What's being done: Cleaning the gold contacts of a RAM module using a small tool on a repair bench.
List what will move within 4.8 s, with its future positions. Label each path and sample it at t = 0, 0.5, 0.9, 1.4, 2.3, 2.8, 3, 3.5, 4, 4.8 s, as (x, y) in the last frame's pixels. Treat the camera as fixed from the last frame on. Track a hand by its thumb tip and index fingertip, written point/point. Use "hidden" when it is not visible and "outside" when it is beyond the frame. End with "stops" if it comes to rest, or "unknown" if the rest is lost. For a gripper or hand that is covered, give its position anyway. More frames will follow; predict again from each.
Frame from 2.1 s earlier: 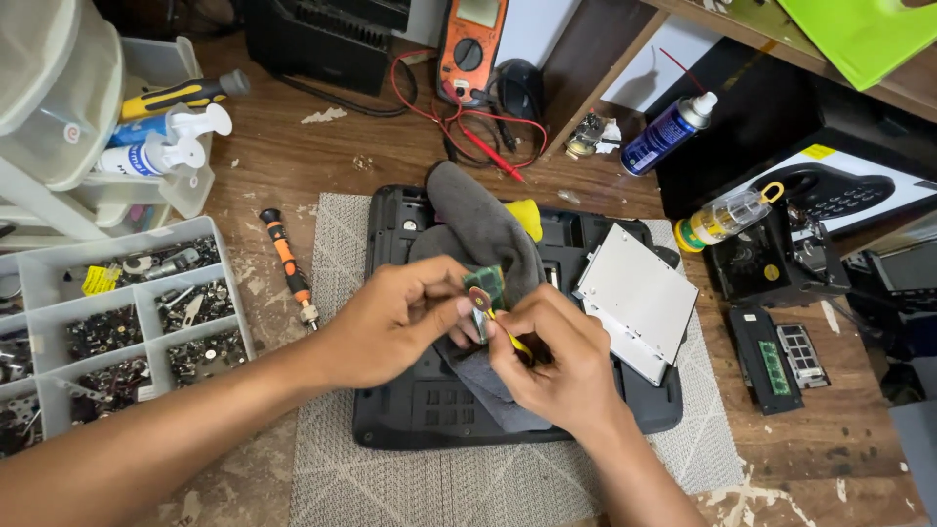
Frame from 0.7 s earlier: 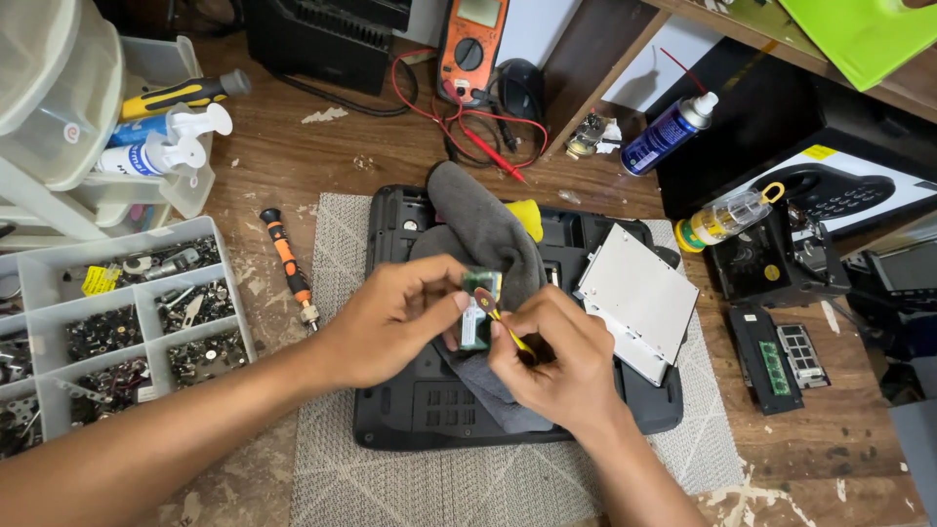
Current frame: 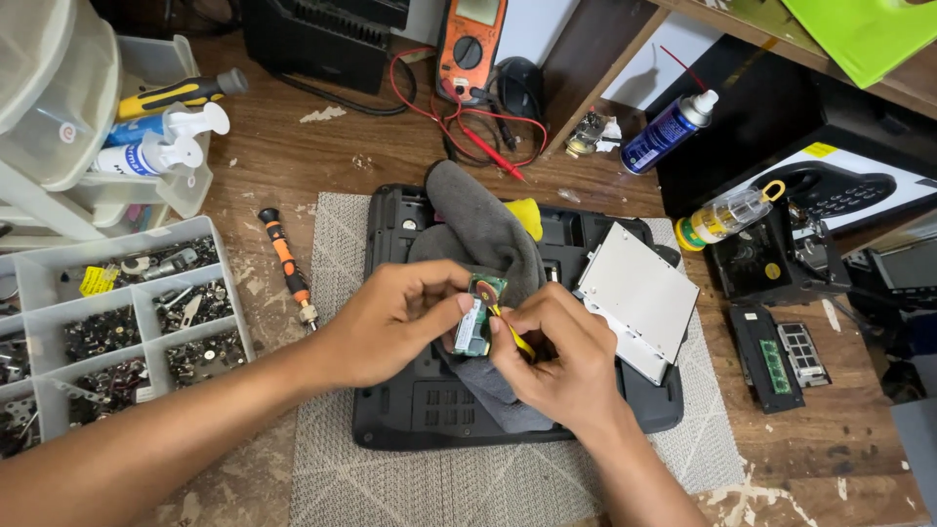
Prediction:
green laptop RAM module: (477, 315) (478, 302) (477, 299) stops
left hand: (459, 300)/(484, 301) (467, 290)/(490, 285) (472, 301)/(486, 284) (474, 304)/(479, 284) stops

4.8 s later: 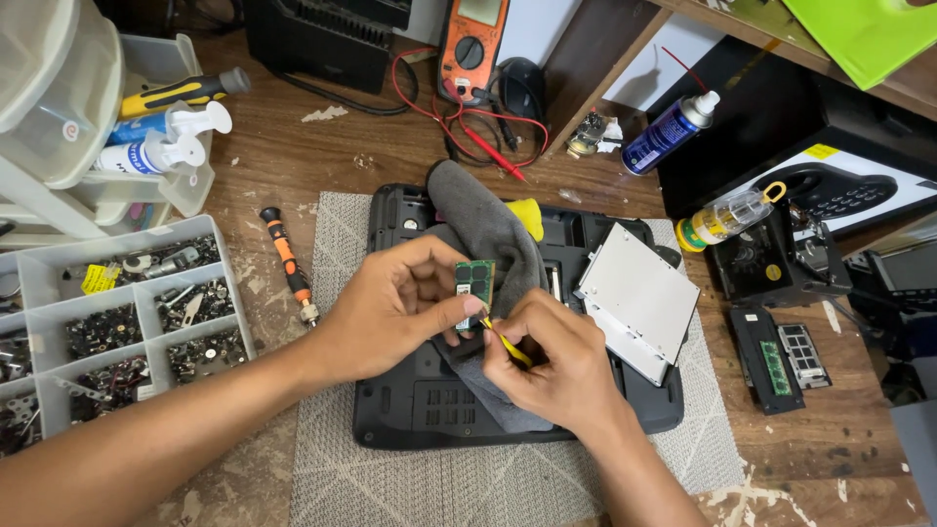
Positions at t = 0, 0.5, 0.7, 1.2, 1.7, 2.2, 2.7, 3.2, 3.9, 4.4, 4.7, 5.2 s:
green laptop RAM module: (471, 296) (471, 287) (468, 289) (470, 292) (465, 286) (464, 303) (477, 290) (480, 293) (475, 296) (475, 312) (478, 330) (467, 319)
yellow toothbrush: (514, 350) (513, 353) (529, 339) (540, 333) (524, 357) (539, 376) (517, 349) (553, 318) (583, 313) (549, 327) (548, 333) (526, 336)
left hand: (472, 303)/(478, 280) (468, 288)/(477, 273) (469, 288)/(479, 274) (470, 292)/(482, 278) (470, 296)/(476, 273) (451, 317)/(467, 308) (460, 325)/(497, 280) (473, 323)/(500, 254) (467, 327)/(494, 265) (472, 349)/(498, 273) (471, 388)/(493, 276) (477, 390)/(478, 274)
right hand: (486, 326)/(506, 348) (483, 329)/(505, 351) (505, 308)/(516, 335) (522, 298)/(531, 328) (497, 330)/(505, 352) (509, 358)/(528, 366) (484, 332)/(509, 348) (533, 290)/(549, 318) (569, 271)/(573, 296) (522, 299)/(531, 318) (520, 302)/(532, 322) (505, 323)/(499, 324)

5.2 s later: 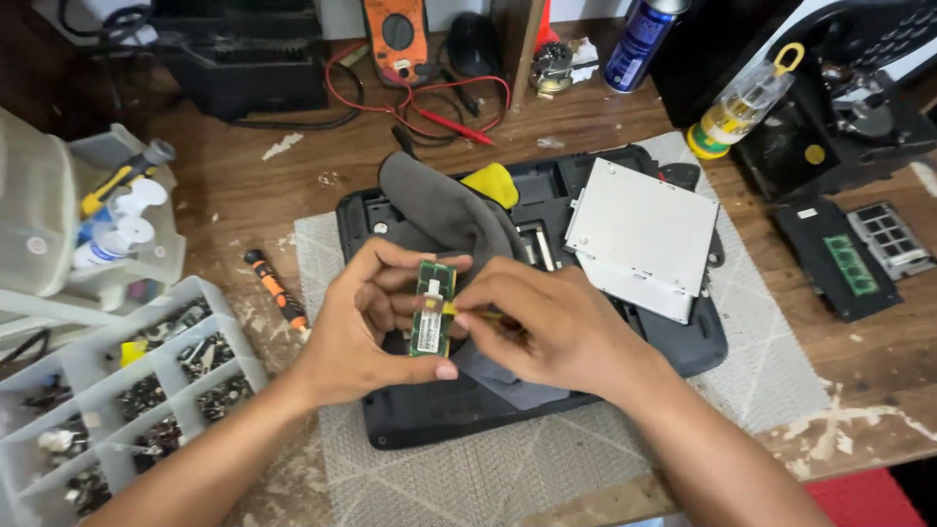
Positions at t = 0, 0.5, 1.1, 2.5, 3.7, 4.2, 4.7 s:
green laptop RAM module: (432, 310) (427, 317) (419, 296) (420, 297) (441, 296) (444, 303) (446, 304)
yellow toothbrush: (488, 315) (498, 294) (492, 334) (526, 324) (516, 318) (500, 311) (494, 316)
left hand: (454, 380)/(437, 261) (439, 369)/(435, 261) (428, 355)/(430, 247) (441, 350)/(433, 255) (459, 345)/(453, 252) (454, 352)/(459, 249) (459, 351)/(464, 255)
right hand: (464, 307)/(454, 310) (480, 290)/(467, 289) (462, 327)/(446, 332) (490, 323)/(503, 322) (485, 325)/(484, 323) (466, 304)/(465, 317) (463, 324)/(467, 319)

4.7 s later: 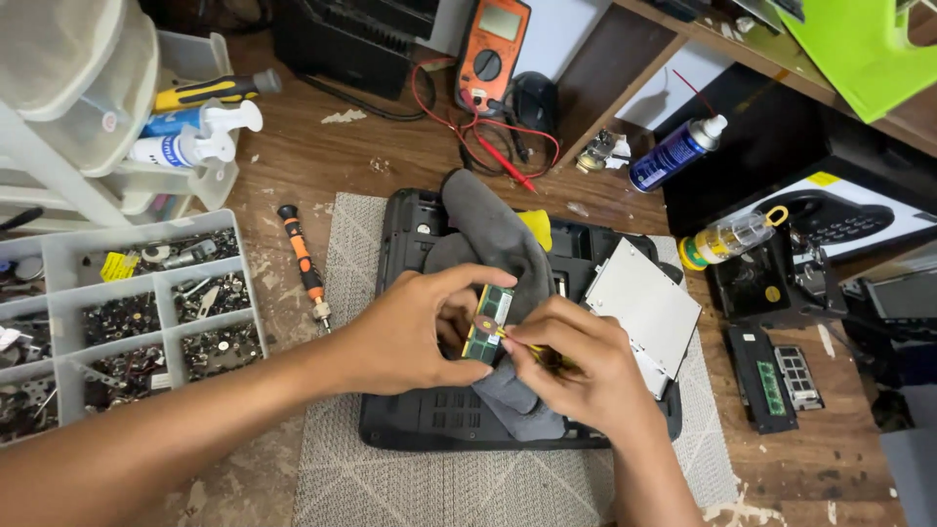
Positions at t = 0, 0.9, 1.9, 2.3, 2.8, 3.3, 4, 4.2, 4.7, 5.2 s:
green laptop RAM module: (488, 324) (485, 328) (487, 310) (484, 312) (485, 315) (487, 329) (497, 333) (527, 342) (656, 305) (781, 395)
yellow toothbrush: (537, 348) (535, 365) (548, 352) (554, 344) (563, 342) (531, 351) (526, 343) (525, 341) stops
left hand: (489, 370)/(517, 285) (489, 376)/(521, 284) (493, 367)/(515, 268) (494, 370)/(513, 272) (498, 369)/(511, 275) (497, 376)/(515, 286) (498, 384)/(521, 277) (493, 404)/(506, 256) (491, 369)/(518, 331) (523, 364)/(531, 366)
right hand: (504, 347)/(510, 344) (490, 367)/(493, 361) (510, 342)/(514, 340) (524, 336)/(533, 336) (538, 334)/(543, 339) (511, 348)/(509, 337) (519, 338)/(505, 330) (540, 351)/(529, 338) (648, 323)/(658, 295) (797, 408)/(793, 390)

